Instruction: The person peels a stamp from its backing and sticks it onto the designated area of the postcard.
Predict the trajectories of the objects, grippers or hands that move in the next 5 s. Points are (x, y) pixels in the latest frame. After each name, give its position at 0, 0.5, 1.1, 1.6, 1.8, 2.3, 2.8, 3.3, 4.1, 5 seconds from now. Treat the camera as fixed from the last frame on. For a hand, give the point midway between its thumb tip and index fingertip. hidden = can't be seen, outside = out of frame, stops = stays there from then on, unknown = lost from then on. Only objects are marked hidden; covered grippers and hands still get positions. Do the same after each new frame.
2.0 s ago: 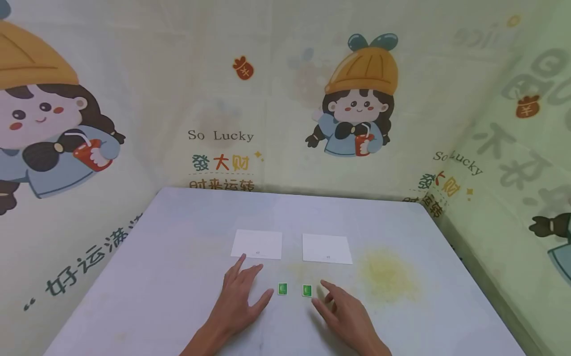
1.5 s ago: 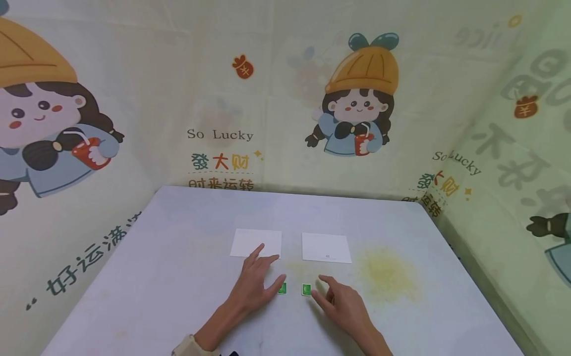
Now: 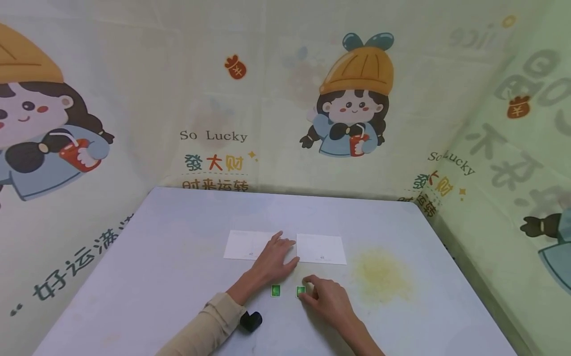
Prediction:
right hand: (301, 294) (301, 297) (304, 297) (304, 300) (304, 300) (306, 295) (307, 293) (308, 290) (298, 294) (289, 297)

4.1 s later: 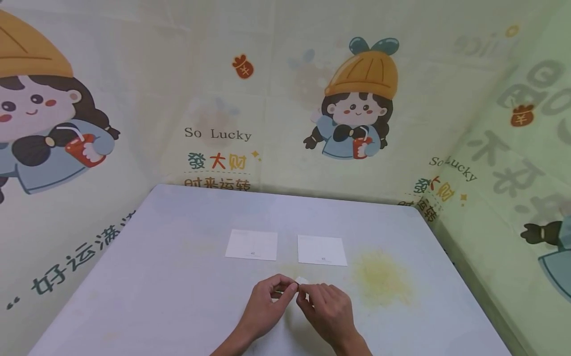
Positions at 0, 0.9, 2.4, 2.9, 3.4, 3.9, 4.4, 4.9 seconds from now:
green postage stamp: (302, 283) (299, 283) (295, 286) (293, 286) (293, 286) (291, 284) (287, 282) (286, 282)
small white stamp backing paper: hidden hidden hidden hidden (298, 289) (306, 283) (310, 287) (307, 297)
left hand: (298, 288) (294, 289) (291, 292) (289, 291) (289, 292) (286, 291) (282, 288) (282, 287)

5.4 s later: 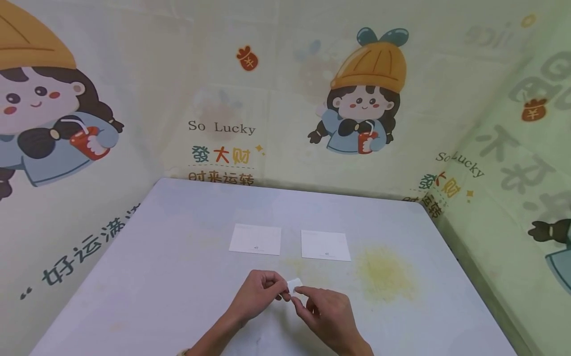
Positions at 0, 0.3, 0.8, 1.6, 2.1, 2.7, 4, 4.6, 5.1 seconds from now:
green postage stamp: (294, 285) (295, 288) (296, 290) (304, 286) (311, 282) (328, 274) (341, 260) (344, 253) (349, 248)
left hand: (288, 290) (289, 293) (290, 296) (293, 294) (292, 281) (294, 273) (300, 260) (300, 253) (301, 246)
right hand: (294, 300) (294, 302) (298, 302) (306, 289) (314, 284) (332, 276) (346, 263) (349, 255) (354, 249)

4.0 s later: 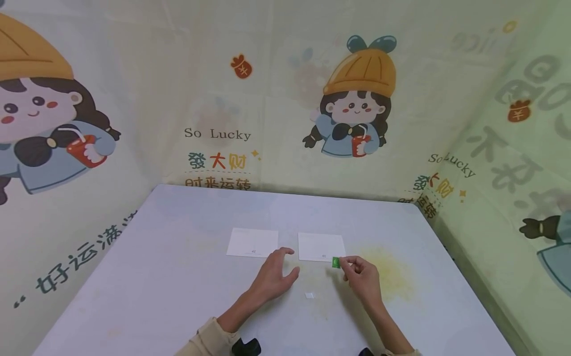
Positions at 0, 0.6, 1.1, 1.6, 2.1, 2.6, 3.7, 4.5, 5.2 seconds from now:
green postage stamp: (336, 262) (339, 255) (344, 250) (344, 246) (344, 243) (343, 241) stops
left hand: (295, 264) (295, 257) (296, 249) (299, 247) stops
right hand: (341, 265) (344, 257) (349, 251) (349, 248) (350, 245) (349, 241) (345, 241) stops

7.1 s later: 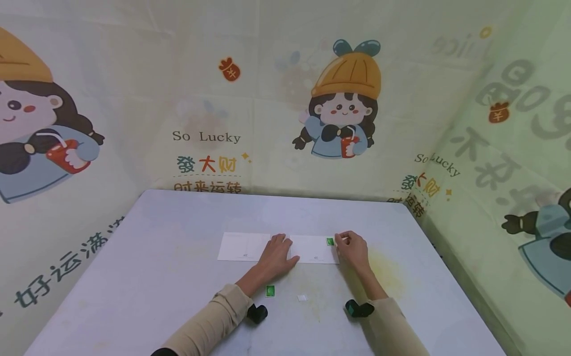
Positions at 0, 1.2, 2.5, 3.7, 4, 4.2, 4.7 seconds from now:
right hand: (339, 239) (328, 249) stops

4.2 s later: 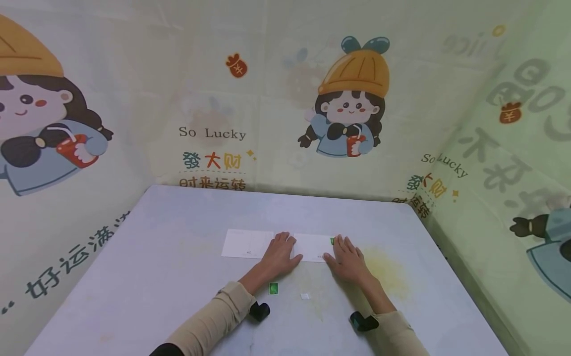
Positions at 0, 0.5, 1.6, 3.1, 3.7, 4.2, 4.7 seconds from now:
left hand: (298, 250) (298, 250) (298, 247) (277, 250) (260, 251) (246, 251) (237, 251)

